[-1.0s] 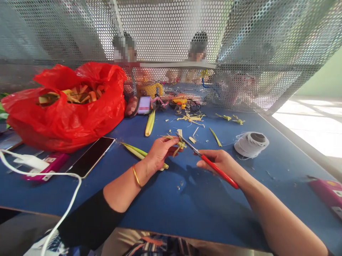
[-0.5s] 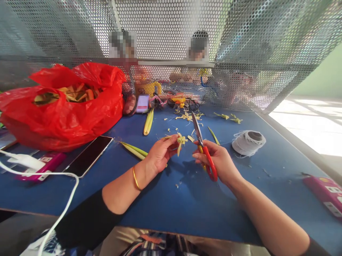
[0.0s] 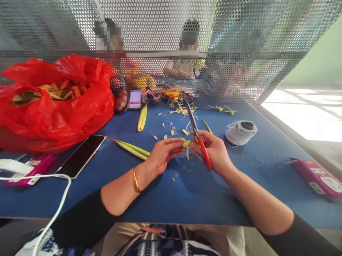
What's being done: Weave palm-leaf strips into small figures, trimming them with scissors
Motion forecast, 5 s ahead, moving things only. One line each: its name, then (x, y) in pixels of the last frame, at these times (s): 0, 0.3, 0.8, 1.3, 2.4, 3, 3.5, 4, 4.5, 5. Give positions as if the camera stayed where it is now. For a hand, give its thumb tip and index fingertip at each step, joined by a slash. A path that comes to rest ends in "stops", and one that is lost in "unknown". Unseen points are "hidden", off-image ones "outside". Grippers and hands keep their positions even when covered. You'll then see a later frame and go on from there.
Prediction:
red and yellow handled scissors: (199, 140) (200, 143) (205, 142) (200, 147) (200, 147) (200, 148) (191, 151) (190, 157) stops
small woven leaf figure: (186, 145) (188, 147) (174, 133) (164, 124) (166, 125) (165, 126) (165, 125) (172, 126) (179, 137) (178, 139)
left hand: (184, 143)/(182, 141) (188, 145)/(185, 145) (176, 132)/(172, 131) (164, 122)/(162, 122) (164, 124)/(164, 124) (164, 124)/(164, 125) (167, 126)/(166, 124) (175, 130)/(168, 121) (179, 136)/(179, 135) (178, 136)/(178, 136)
right hand: (187, 144)/(188, 134) (187, 147)/(188, 137) (192, 149)/(193, 135) (191, 155)/(190, 143) (189, 153)/(190, 143) (190, 152)/(191, 145) (192, 155)/(193, 147) (181, 132)/(180, 126) (177, 133)/(180, 138) (177, 135)/(181, 141)

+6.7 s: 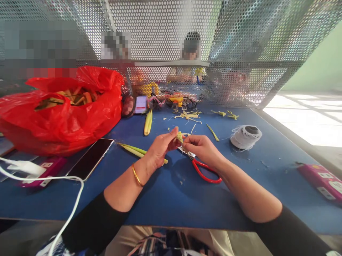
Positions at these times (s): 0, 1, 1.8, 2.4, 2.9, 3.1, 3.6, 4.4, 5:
small woven leaf figure: (180, 137) (179, 136) (176, 131) (174, 131) (177, 134) (179, 134) (186, 137) (187, 141) (215, 117)
left hand: (185, 130)/(183, 139) (182, 128)/(182, 138) (187, 136)/(178, 141) (186, 136)/(178, 141) (187, 139)/(179, 143) (190, 142)/(181, 146) (194, 143)/(187, 150) (195, 147)/(191, 150) (188, 142)/(185, 141)
right hand: (183, 146)/(187, 151) (180, 144)/(181, 150) (185, 142)/(186, 148) (183, 140)/(185, 147) (179, 147)/(186, 153) (186, 133)/(188, 138) (185, 134)/(188, 140) (184, 138)/(187, 140) (211, 120)/(213, 123)

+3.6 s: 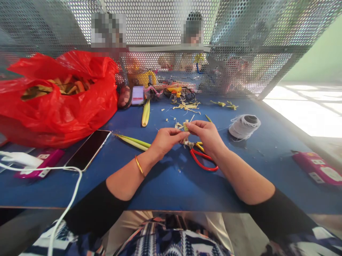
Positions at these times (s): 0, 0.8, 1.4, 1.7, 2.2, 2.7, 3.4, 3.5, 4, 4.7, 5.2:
small woven leaf figure: (185, 127) (185, 131) (214, 107) stops
broad pale green leaf: (135, 143) (135, 143) (135, 143) (135, 143) (150, 150) (169, 141) (168, 122) (168, 121) (171, 121) (173, 123) (177, 127)
left hand: (192, 132)/(185, 140) (193, 136)/(189, 139) (186, 132)/(183, 131) (181, 130)/(179, 130) (145, 146)/(150, 146) (164, 136)/(168, 140) (186, 130)/(181, 130) (185, 130)/(181, 130) (179, 133)/(181, 131) (175, 126)/(179, 125) (176, 124)/(180, 130)
right hand: (184, 124)/(186, 130) (182, 127)/(185, 130) (210, 109)/(212, 113) (191, 140)/(192, 139) (201, 152)/(197, 146) (183, 139)/(181, 136) (180, 136)/(183, 137) (183, 133)/(185, 136) (182, 134)/(184, 133) (183, 130)/(185, 133) (185, 133)/(178, 134)

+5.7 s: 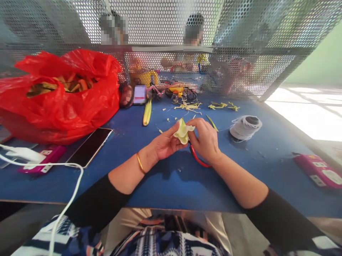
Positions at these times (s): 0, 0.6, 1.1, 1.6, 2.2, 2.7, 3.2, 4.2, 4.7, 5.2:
broad pale green leaf: (183, 132) (180, 133) (207, 118) (224, 103) (178, 119) (168, 117) (169, 118) (179, 122) (183, 126) (187, 120)
curled pale green leaf: hidden hidden (175, 123) (146, 113) (127, 123) stops
narrow pale leaf strip: hidden hidden hidden hidden hidden (189, 116) (178, 143) (220, 126) stops
left hand: (180, 124)/(187, 129) (176, 124)/(182, 128) (176, 130)/(181, 127) (142, 116)/(141, 117) (184, 126)/(181, 128) (176, 124)/(175, 125) (175, 124)/(178, 124) (181, 130)/(180, 131) (190, 140)/(185, 138) (184, 127)/(176, 124)
right hand: (190, 130)/(186, 130) (186, 139)/(181, 137) (210, 118)/(212, 118) (227, 108)/(230, 107) (191, 134)/(184, 134) (194, 127)/(192, 130) (186, 143)/(181, 146) (179, 135)/(184, 134) (188, 127)/(189, 125) (193, 122)/(185, 121)

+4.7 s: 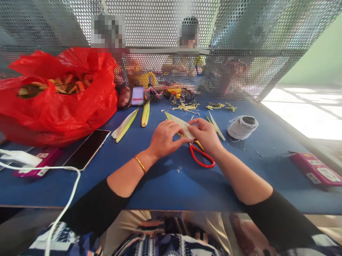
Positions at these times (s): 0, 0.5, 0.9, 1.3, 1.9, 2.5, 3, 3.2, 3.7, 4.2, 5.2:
red and yellow handled scissors: (195, 148) (195, 148) (195, 148) (195, 148) (195, 148) (195, 145) (196, 133) (196, 133) (194, 135) stops
broad pale green leaf: (181, 127) (184, 121) (173, 135) (180, 149) (179, 145) (163, 135) (155, 129) (154, 127) (159, 131) (158, 131) (159, 134)
left hand: (188, 140)/(183, 138) (182, 127)/(175, 125) (171, 116)/(167, 116) (182, 130)/(177, 128) (182, 132)/(182, 132) (169, 124)/(169, 124) (162, 120)/(161, 120) (161, 119)/(160, 119) (167, 124)/(166, 126) (166, 123)/(166, 124) (170, 126)/(170, 127)
right hand: (186, 128)/(187, 126) (191, 123)/(183, 122) (174, 144)/(172, 141) (181, 131)/(183, 132) (183, 131)/(187, 132) (205, 153)/(198, 144) (189, 140)/(189, 131) (190, 141)/(189, 133) (185, 139)/(184, 138) (185, 139)/(183, 139) (183, 141)/(185, 145)

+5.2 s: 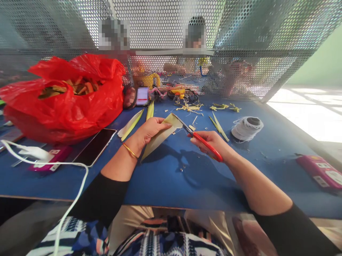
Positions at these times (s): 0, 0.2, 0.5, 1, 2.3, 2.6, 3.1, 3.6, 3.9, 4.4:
red and yellow handled scissors: (197, 137) (197, 136) (196, 137) (197, 137) (198, 138) (198, 137) (194, 143) (192, 151) stops
broad pale green leaf: (164, 134) (164, 133) (165, 135) (164, 135) (163, 131) (163, 131) (165, 133) (176, 137) (184, 136) (178, 143)
left hand: (174, 126)/(174, 127) (174, 127)/(174, 127) (177, 129)/(175, 130) (175, 129)/(174, 129) (175, 123)/(171, 123) (175, 123)/(171, 123) (170, 121)/(169, 119) (178, 123)/(176, 122) stops
right hand: (187, 140)/(189, 145) (187, 141)/(188, 144) (188, 141)/(188, 145) (186, 141)/(190, 146) (187, 141)/(191, 143) (188, 141)/(194, 145) (194, 144)/(194, 139) (173, 126)/(178, 129) (182, 123)/(186, 128) (175, 130)/(180, 133)

